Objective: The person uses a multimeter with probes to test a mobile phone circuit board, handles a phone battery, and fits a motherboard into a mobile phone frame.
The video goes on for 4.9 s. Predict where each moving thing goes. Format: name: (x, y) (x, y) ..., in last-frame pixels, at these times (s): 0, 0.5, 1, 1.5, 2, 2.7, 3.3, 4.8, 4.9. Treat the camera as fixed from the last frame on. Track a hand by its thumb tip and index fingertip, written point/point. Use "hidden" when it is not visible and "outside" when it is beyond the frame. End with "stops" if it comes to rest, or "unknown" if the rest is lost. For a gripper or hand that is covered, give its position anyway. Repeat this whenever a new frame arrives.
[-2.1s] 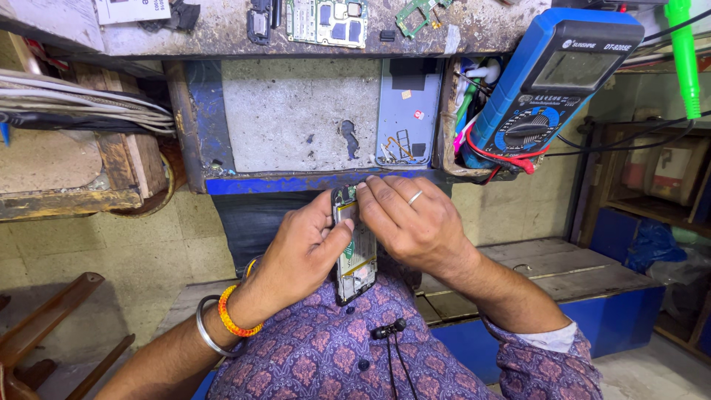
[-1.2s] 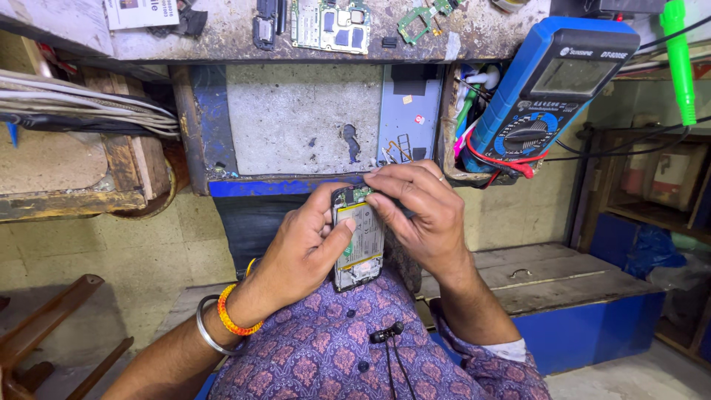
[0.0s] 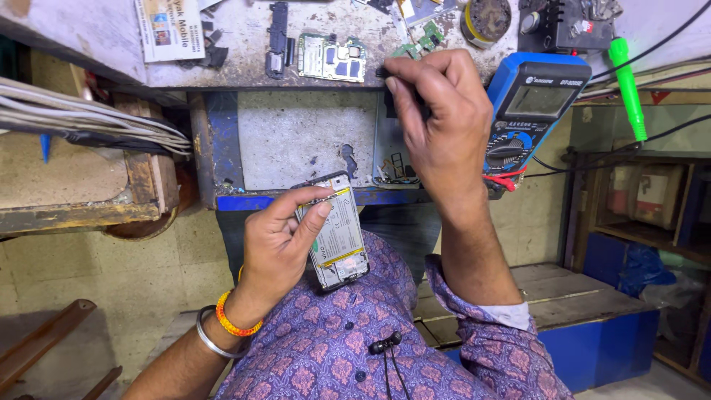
open phone frame with battery: (336, 231) (341, 227) (347, 214) (346, 216) (343, 227) (341, 212) (340, 212) (347, 219) (347, 220)
small green circuit board: (320, 200) (331, 201) (356, 214) (355, 216) (343, 213) (355, 213) (357, 214) (362, 219) (362, 219)
small black phone component: (382, 73) hidden hidden hidden (385, 199) (376, 210) (379, 212) (372, 215) (372, 215)
left hand: (326, 210)/(329, 193) (338, 208)/(337, 191) (349, 219)/(354, 195) (348, 221)/(352, 196) (340, 218)/(345, 195) (342, 220)/(349, 196) (339, 221)/(349, 197) (349, 232)/(356, 203) (350, 230)/(356, 204)
right hand: (393, 79)/(395, 61) (385, 162)/(392, 156) (367, 212)/(377, 203) (366, 215)/(373, 205) (394, 201)/(394, 187) (387, 215)/(392, 203) (389, 215)/(391, 203) (366, 227)/(376, 220) (365, 227)/(376, 221)

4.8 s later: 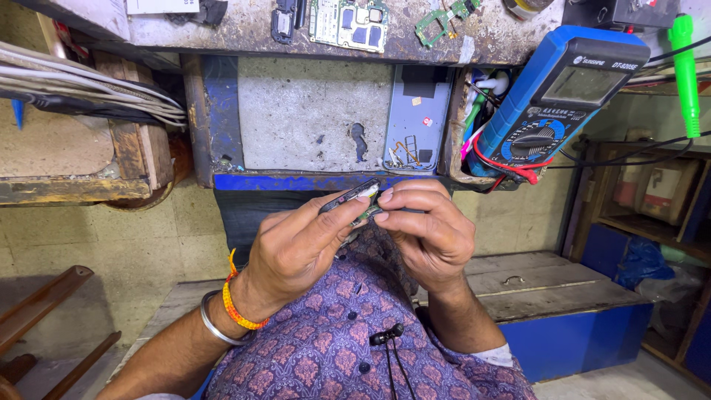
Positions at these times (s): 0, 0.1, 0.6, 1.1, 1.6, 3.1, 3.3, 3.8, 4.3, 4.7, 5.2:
open phone frame with battery: (352, 213) (352, 214) (353, 228) (352, 219) (349, 215) (350, 225) (351, 225) (352, 225) (352, 225) (351, 222) (352, 229)
left hand: (353, 226)/(362, 197) (354, 224)/(362, 198) (358, 222)/(362, 199) (358, 223)/(364, 196) (352, 223)/(359, 195) (355, 223)/(363, 195) (355, 224)/(365, 195) (356, 232)/(366, 206) (355, 227)/(359, 212) stops
right hand: (371, 221)/(383, 215) (371, 222)/(383, 216) (377, 220)/(388, 215) (384, 211)/(391, 205) (378, 216)/(382, 209) (368, 215)/(382, 201) (368, 214)/(383, 202) (370, 219)/(383, 207) (371, 219)/(387, 208) (375, 214)/(381, 210) (365, 224)/(394, 199)

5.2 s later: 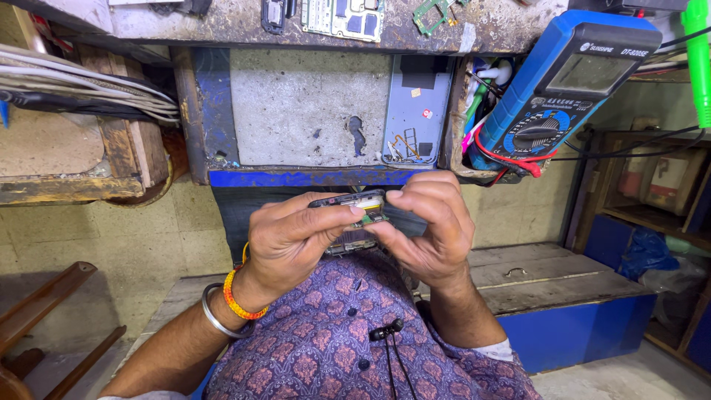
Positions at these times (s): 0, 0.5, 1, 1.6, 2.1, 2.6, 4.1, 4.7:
open phone frame with battery: (351, 227) (353, 238) (359, 238) (358, 241) stops
small green circuit board: (368, 219) (362, 198) (357, 190) (358, 195) (358, 198) stops
left hand: (352, 222)/(355, 209) (347, 209)/(353, 191) (346, 206)/(360, 179) (357, 226)/(365, 177) (359, 229)/(369, 182) (358, 227)/(369, 184) (346, 200)/(368, 190) (347, 198)/(365, 183)
right hand: (364, 221)/(394, 196) (379, 202)/(392, 190) (381, 191)/(386, 181) (379, 196)/(385, 185) (379, 198)/(383, 189) (379, 199)/(383, 190) (382, 203)/(385, 196) (378, 205)/(384, 195)

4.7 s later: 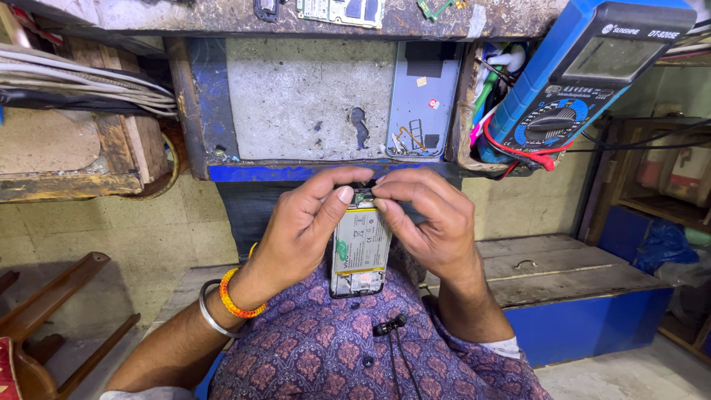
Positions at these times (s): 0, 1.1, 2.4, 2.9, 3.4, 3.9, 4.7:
open phone frame with battery: (360, 241) (359, 244) (359, 245) (359, 247) (363, 252) (365, 254) (368, 256)
small green circuit board: (362, 197) (359, 202) (360, 204) (360, 205) (367, 218) (367, 216) (362, 224)
left hand: (346, 193)/(366, 177) (346, 194)/(362, 179) (347, 197)/(364, 184) (349, 199)/(365, 183) (357, 216)/(369, 183) (358, 215)/(365, 175) (361, 252)/(365, 225)
right hand: (379, 200)/(384, 190) (377, 211)/(376, 197) (373, 209)/(383, 201) (374, 211)/(381, 202) (382, 218)/(384, 198) (379, 212)/(370, 201) (379, 217)/(379, 210)

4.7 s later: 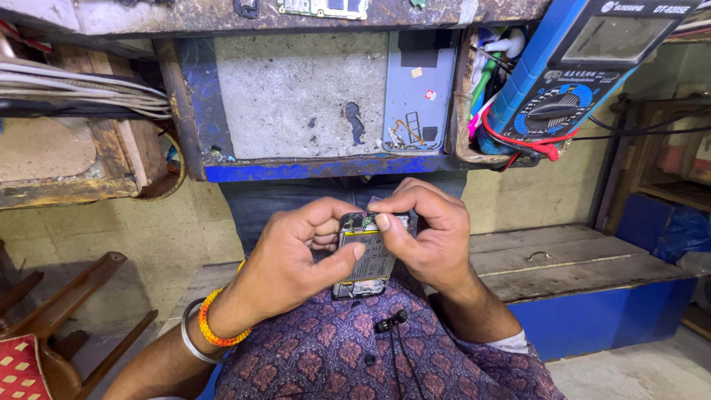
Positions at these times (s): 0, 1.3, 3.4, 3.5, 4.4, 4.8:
open phone frame with battery: (368, 254) (368, 263) (371, 181) (367, 177) (357, 178) (389, 170)
small green circuit board: (361, 222) hidden hidden hidden hidden (321, 156)
left hand: (360, 251)/(364, 223) (336, 242)/(339, 230) unknown
right hand: (378, 215)/(378, 208) (379, 228)/(380, 215) (411, 222)/(392, 197) (405, 224)/(386, 203) (447, 170)/(433, 144) (456, 164)/(447, 140)

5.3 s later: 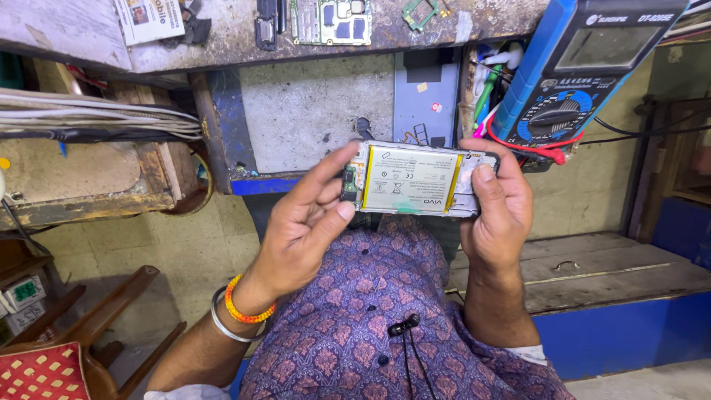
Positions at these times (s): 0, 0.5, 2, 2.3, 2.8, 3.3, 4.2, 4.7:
open phone frame with battery: (418, 181) (419, 190) (409, 169) (410, 169) (409, 167) (406, 166) (405, 167) (386, 159)
small green circuit board: (351, 181) (349, 204) (348, 201) (348, 201) (349, 201) (346, 200) (350, 203) (331, 197)
left hand: (348, 208)/(350, 148) (358, 221)/(380, 178) (357, 215)/(373, 167) (356, 216)/(373, 167) (360, 217)/(374, 167) (358, 216)/(371, 167) (360, 217)/(371, 168) (344, 215)/(348, 164)
right hand: (485, 167)/(470, 145) (539, 176)/(464, 148) (374, 216)/(374, 201) (376, 215)/(376, 199) (380, 211)/(378, 198) (377, 213)/(373, 197) (430, 199)/(385, 200) (466, 182)/(449, 184)

